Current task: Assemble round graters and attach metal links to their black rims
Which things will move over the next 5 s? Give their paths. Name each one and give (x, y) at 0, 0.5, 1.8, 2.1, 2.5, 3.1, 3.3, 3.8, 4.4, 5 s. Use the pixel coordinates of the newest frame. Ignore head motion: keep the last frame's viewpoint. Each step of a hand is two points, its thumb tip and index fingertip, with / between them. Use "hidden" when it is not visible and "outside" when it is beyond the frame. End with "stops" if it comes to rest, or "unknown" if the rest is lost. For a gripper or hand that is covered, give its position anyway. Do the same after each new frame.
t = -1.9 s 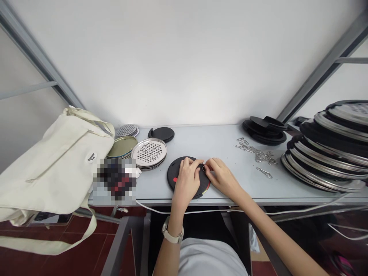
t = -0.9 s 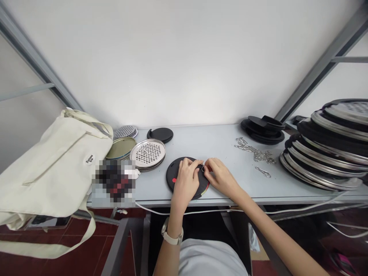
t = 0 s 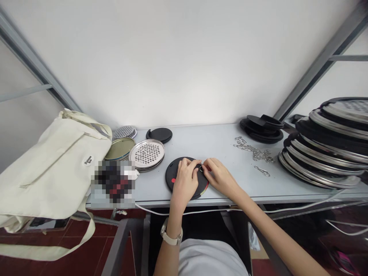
left hand: (196, 169)/(203, 161) (195, 169)/(203, 162) (195, 169)/(204, 162) (195, 169)/(203, 161) (196, 168)/(203, 161) (196, 169)/(204, 164) (196, 169)/(204, 164) (195, 169)/(201, 168) (194, 166)/(199, 167) (203, 170)/(208, 170)

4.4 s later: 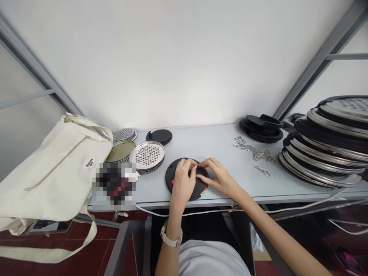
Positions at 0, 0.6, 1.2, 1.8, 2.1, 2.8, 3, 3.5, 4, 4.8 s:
left hand: (194, 167)/(199, 168) (203, 171)/(207, 171) (196, 168)/(199, 167) (196, 169)/(200, 167) (196, 168)/(200, 167) (197, 168)/(202, 161) (197, 168)/(203, 162) (197, 168)/(203, 162) (197, 169)/(204, 161) (200, 172)/(205, 164)
right hand: (201, 174)/(199, 169) (204, 171)/(202, 168) (206, 166)/(202, 165) (208, 166)/(206, 167) (207, 166)/(205, 163) (205, 167)/(200, 164) stops

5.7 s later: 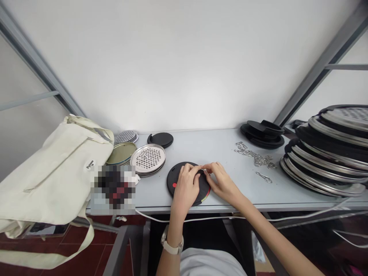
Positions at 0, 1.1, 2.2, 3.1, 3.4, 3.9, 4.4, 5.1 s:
left hand: (197, 175)/(205, 168) (197, 175)/(205, 171) (195, 173)/(201, 166) (196, 173)/(205, 166) (197, 174)/(205, 166) (196, 173)/(206, 166) (194, 172)/(201, 163) (193, 169)/(197, 164)
right hand: (207, 174)/(202, 171) (208, 176)/(203, 175) (207, 174)/(202, 173) (208, 176)/(202, 176) (209, 176)/(203, 177) (208, 175)/(204, 178) (210, 174)/(204, 173) (217, 167)/(210, 167)

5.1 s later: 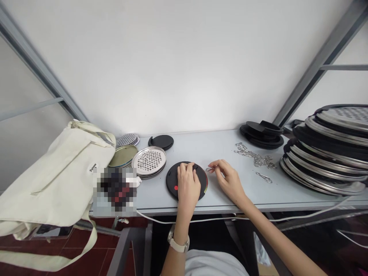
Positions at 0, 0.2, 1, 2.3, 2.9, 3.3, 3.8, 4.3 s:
round grater with black plastic back and red sticker: (187, 182) (187, 182) (186, 181) (190, 145) (189, 142) (189, 140) (190, 128) (191, 138)
small metal link: (209, 169) (212, 160) hidden (241, 157) stops
left hand: (193, 171)/(197, 165) (192, 169)/(197, 164) (197, 199)/(198, 180) (192, 153)/(199, 147) (196, 147)/(193, 144) (198, 148)/(196, 141) (189, 127)/(186, 127) (186, 134)/(182, 132)
right hand: (216, 168)/(210, 168) (220, 164)/(214, 161) (225, 163)/(242, 153) (219, 164)/(227, 153) (219, 165)/(224, 156) stops

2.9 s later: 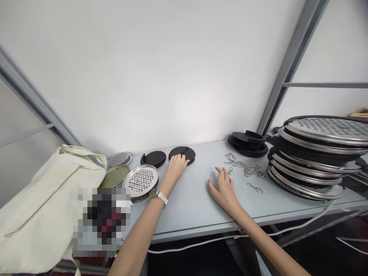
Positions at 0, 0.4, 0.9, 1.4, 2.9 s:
round grater with black plastic back and red sticker: (182, 156) (182, 154) (181, 143) (184, 153) (183, 152)
left hand: (188, 162)/(185, 160) (190, 162)/(188, 155) (179, 143)/(177, 144) (177, 149)/(174, 147) unknown

